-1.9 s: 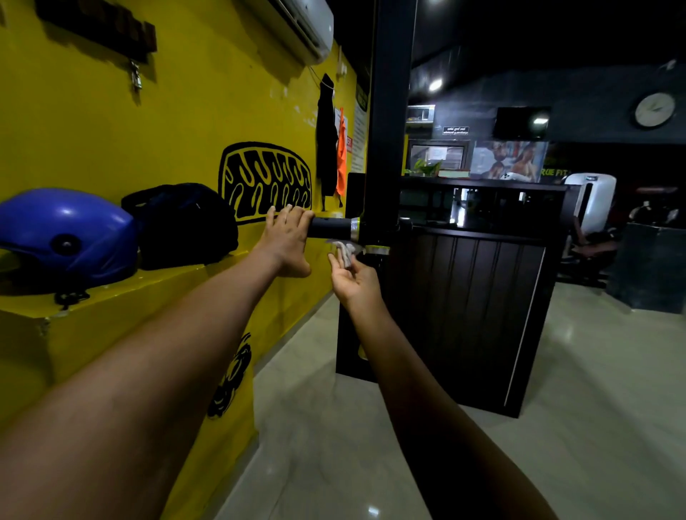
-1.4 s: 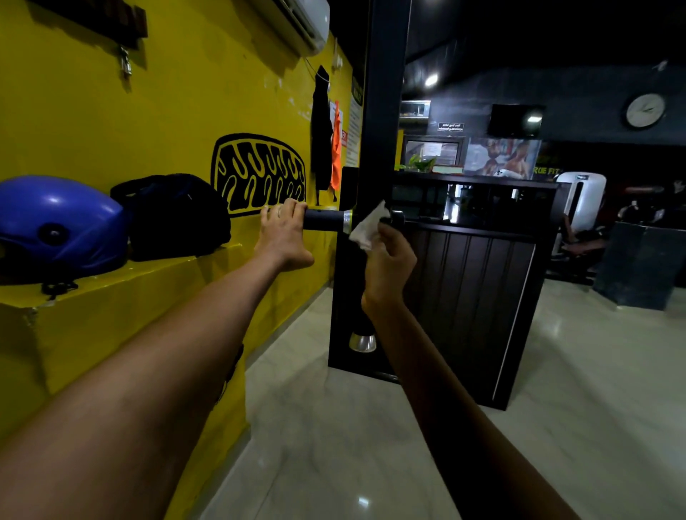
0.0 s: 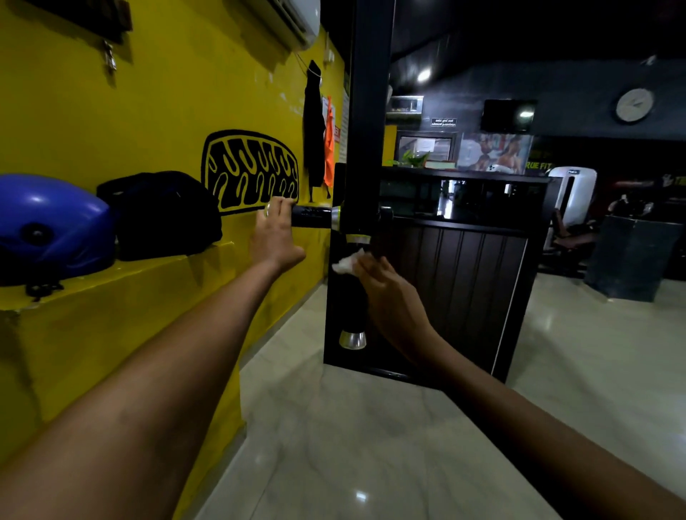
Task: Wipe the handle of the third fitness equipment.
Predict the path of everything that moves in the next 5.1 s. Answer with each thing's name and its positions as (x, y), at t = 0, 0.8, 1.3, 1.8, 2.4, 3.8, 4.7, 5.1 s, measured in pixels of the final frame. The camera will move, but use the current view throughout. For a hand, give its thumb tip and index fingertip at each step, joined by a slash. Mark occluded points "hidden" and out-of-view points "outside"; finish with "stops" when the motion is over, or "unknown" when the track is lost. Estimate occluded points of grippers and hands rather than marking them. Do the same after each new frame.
white cleaning wipe: (349, 264) (354, 245) (360, 310) (350, 333) (359, 296) (350, 344) (336, 349) (354, 353)
left hand: (291, 244)/(291, 203) (302, 245)/(291, 205) (323, 245)/(300, 193) (333, 246)/(298, 197) (325, 245)/(297, 203) (318, 241)/(296, 201) (314, 233)/(297, 202) (313, 232)/(296, 200)
right hand: (374, 282)/(361, 256) (366, 286)/(357, 258) (370, 339)/(361, 316) (365, 372)/(345, 342) (367, 330)/(362, 297) (353, 362)/(351, 337) (340, 353)/(340, 343) (356, 355)/(353, 344)

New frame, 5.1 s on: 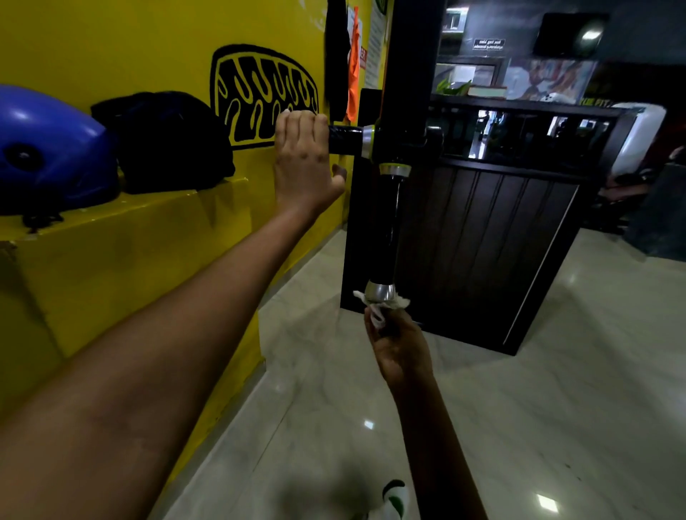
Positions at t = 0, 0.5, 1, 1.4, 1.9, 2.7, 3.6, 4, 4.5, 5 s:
white cleaning wipe: (379, 308) (367, 285) (358, 287) (365, 253) (389, 196) (383, 177) (400, 186) (363, 91) (290, 131) (340, 122)
left hand: (336, 161)/(315, 119) (334, 165)/(316, 122) (331, 170)/(315, 129) (330, 168)/(315, 127) (330, 167)/(315, 126) (337, 167)/(320, 120) (353, 181)/(315, 114) (403, 283)/(371, 236) (395, 283)/(369, 239) (403, 288)/(377, 243)
right hand: (381, 310)/(378, 298) (381, 304)/(368, 290) (366, 299)/(363, 294) (386, 263)/(377, 251) (418, 197)/(399, 183) (394, 195)/(379, 189) (427, 224)/(400, 195) (403, 109)/(373, 84) (318, 145)/(288, 134) (338, 102)/(345, 107)

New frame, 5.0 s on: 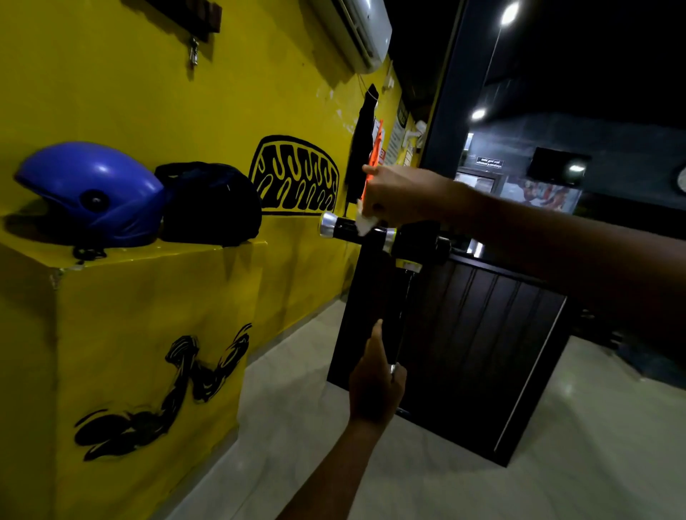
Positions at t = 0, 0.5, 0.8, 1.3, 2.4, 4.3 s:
white cleaning wipe: (366, 221) (363, 229) (331, 208) (375, 236) (371, 234) (375, 260)
left hand: (400, 368)/(382, 322) (393, 360)/(374, 316) (391, 364)/(376, 319) (393, 361)/(370, 317) (331, 214)/(331, 212) (332, 218)/(337, 217)
right hand: (367, 207)/(372, 211) (374, 228)/(369, 227) (342, 199)/(337, 200) (387, 238)/(386, 237) (383, 230)/(378, 234) (366, 266)/(354, 271)

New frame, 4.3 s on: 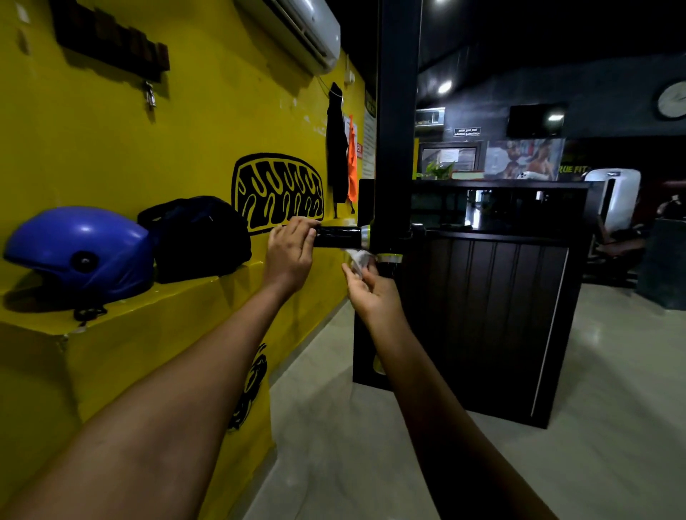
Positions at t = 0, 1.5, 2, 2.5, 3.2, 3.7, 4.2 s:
white cleaning wipe: (360, 261) (335, 221) (343, 229) (368, 263) (402, 268) (400, 271) (415, 308)
left hand: (310, 230)/(316, 227) (311, 231)/(316, 230) (314, 229)/(316, 230) (328, 234)/(317, 225) (339, 235)/(317, 236) stops
right hand: (352, 268)/(343, 276) (345, 240)/(342, 224) (360, 249)/(352, 241) (392, 280)/(373, 268) (407, 303)/(406, 272) (408, 294)/(402, 266) (426, 322)/(420, 300)

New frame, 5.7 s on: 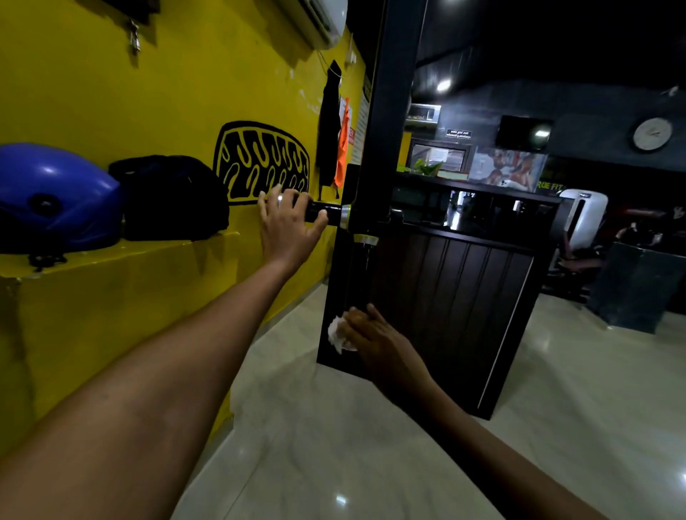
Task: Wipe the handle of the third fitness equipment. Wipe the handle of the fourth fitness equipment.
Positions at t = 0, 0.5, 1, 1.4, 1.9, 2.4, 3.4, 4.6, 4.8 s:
white cleaning wipe: (339, 335) (364, 362) (359, 349) (360, 353) (365, 350) (404, 384) (482, 371) outside outside
left hand: (323, 209)/(306, 207) (324, 211)/(308, 206) (324, 212)/(308, 204) (324, 212)/(308, 202) (323, 214)/(307, 198) (311, 343)/(287, 315) (445, 398)/(434, 376) outside outside
right hand: (359, 348)/(342, 321) (386, 373)/(377, 341) (364, 366)/(363, 347) (364, 370)/(357, 350) (364, 365)/(354, 347) (418, 402)/(401, 384) (488, 375)/(487, 379) outside outside

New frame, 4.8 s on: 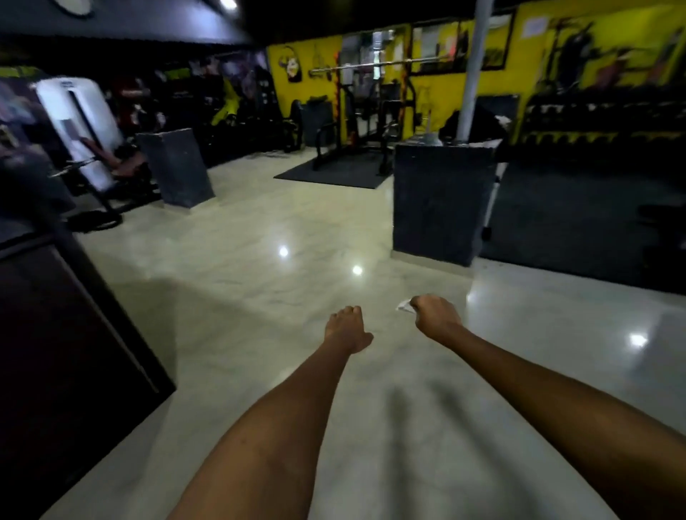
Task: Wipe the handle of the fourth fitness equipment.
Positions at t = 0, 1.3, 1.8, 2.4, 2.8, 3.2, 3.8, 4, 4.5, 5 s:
white cleaning wipe: (406, 306) outside hidden hidden hidden hidden hidden hidden hidden hidden
left hand: (371, 332)/(355, 309) outside outside unknown
right hand: (421, 312)/(407, 307) outside unknown

